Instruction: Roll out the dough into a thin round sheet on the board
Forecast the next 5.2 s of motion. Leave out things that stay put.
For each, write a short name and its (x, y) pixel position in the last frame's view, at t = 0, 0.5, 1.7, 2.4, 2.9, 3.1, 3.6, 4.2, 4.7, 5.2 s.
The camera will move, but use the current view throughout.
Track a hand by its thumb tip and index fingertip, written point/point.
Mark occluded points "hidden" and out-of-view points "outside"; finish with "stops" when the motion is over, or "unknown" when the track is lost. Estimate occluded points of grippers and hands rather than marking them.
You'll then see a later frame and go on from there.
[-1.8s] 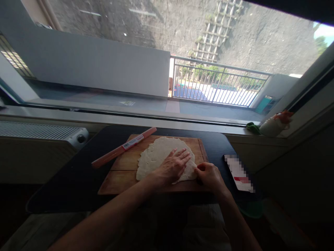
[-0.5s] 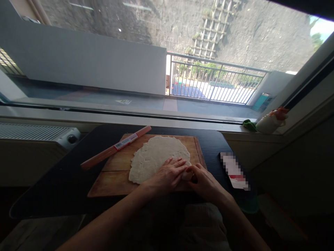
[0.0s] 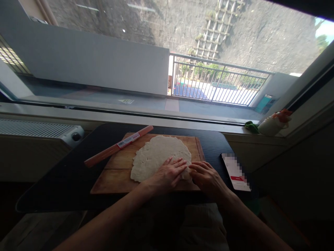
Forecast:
small scrap of dough: hidden hidden (201, 181) (189, 170) (162, 161) (156, 156) (164, 130) (165, 133) (163, 131) (158, 140)
left hand: (183, 174)/(191, 165) (186, 177)/(193, 166) (194, 194)/(194, 167) (182, 179)/(183, 163) (159, 160)/(162, 159) (155, 155)/(158, 156) (164, 129)/(164, 131) (165, 133)/(163, 134) (165, 130)/(164, 132) (164, 135)/(161, 138)
right hand: (194, 177)/(189, 176) (192, 178)/(187, 176) (210, 180)/(207, 185) (193, 171)/(189, 172) (162, 156)/(161, 156) (161, 155)/(159, 155) (165, 129)/(166, 131) (167, 134)/(168, 135) (165, 127)/(164, 129) (159, 135)/(159, 135)

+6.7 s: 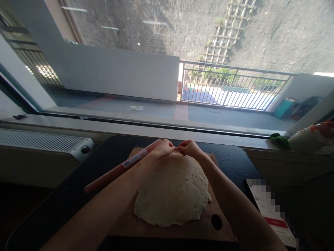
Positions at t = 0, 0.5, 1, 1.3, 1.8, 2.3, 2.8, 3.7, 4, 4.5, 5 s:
left hand: (180, 149)/(175, 153) (179, 151)/(173, 152) (174, 151)/(177, 148) (173, 156)/(177, 151) (177, 158)/(180, 155) (176, 157)/(177, 154) (160, 158)/(159, 154) (147, 167)/(147, 168) (149, 175)/(153, 172) (147, 180)/(152, 169) (151, 183)/(153, 169)
right hand: (176, 149)/(178, 151) (179, 150)/(178, 151) (186, 154)/(178, 151) (186, 158)/(180, 156) (184, 157)/(178, 156) (186, 158)/(182, 156) (157, 154)/(157, 157) (155, 160)/(153, 163) (156, 158)/(152, 158) (164, 167)/(153, 163) (163, 164)/(157, 161)

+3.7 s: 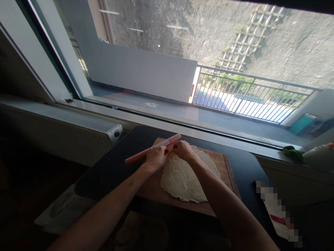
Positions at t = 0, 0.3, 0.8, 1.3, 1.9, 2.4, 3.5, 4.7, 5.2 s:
wooden rolling pin with label: (153, 149) (153, 149) (153, 149) (153, 149) (153, 148) (152, 146) (152, 147) hidden (177, 145)
left hand: (171, 152)/(170, 154) (173, 159)/(175, 157) (171, 162)/(174, 155) (174, 165)/(175, 156) (164, 148)/(165, 149) (165, 142)/(167, 140) (175, 160)/(176, 153) unknown
right hand: (176, 149)/(174, 151) (177, 147)/(173, 147) (184, 156)/(174, 151) (183, 153)/(177, 150) (181, 148)/(176, 149) (176, 148)/(175, 149) (182, 154)/(178, 153) (302, 207)/(295, 190) (204, 139)/(201, 136)

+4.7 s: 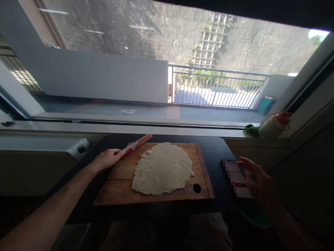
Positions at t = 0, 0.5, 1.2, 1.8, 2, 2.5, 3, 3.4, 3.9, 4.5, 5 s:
wooden rolling pin with label: hidden (138, 146) (161, 150) (160, 151) (157, 155) (158, 155) (158, 144) (153, 136) (153, 139) (162, 140) (163, 141)
right hand: (246, 170)/(240, 159) (166, 134)/(165, 132) (174, 154)/(173, 151) (170, 150)/(171, 149) (169, 160)/(169, 152) (168, 160)/(170, 150) (174, 141)/(172, 143) (175, 132)/(172, 132) (173, 132)/(173, 135) (172, 138)/(175, 142) (172, 138)/(176, 142)

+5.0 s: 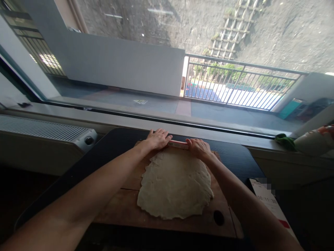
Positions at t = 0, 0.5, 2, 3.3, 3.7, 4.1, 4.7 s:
wooden rolling pin with label: (177, 144) (195, 145) (208, 158) hidden hidden hidden hidden
left hand: (171, 137)/(169, 133) (177, 145)/(176, 147) (183, 146)/(182, 147) (182, 144)/(181, 144) (181, 145)/(182, 145) stops
right hand: (188, 141)/(191, 146) (200, 146)/(207, 140) (197, 148)/(195, 142) (185, 146)/(182, 144) (187, 146)/(184, 147) stops

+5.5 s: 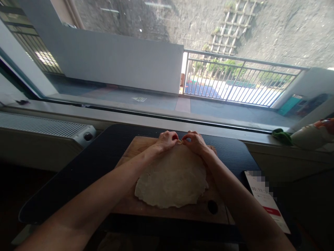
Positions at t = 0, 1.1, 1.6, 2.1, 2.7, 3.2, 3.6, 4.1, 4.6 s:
wooden rolling pin with label: hidden hidden hidden hidden (205, 151) (199, 148) stops
left hand: (178, 141)/(178, 141) (179, 141)/(179, 141) (179, 141)/(179, 143) (182, 146)/(182, 147) (189, 153)/(187, 146) (183, 134)/(183, 130) (185, 139)/(185, 138) (186, 138)/(186, 136) (186, 136)/(185, 134)
right hand: (184, 141)/(182, 141) (182, 141)/(181, 141) (183, 142)/(182, 143) (188, 138)/(183, 138) (204, 155)/(201, 147) (198, 152)/(195, 147) (193, 150)/(195, 143) stops

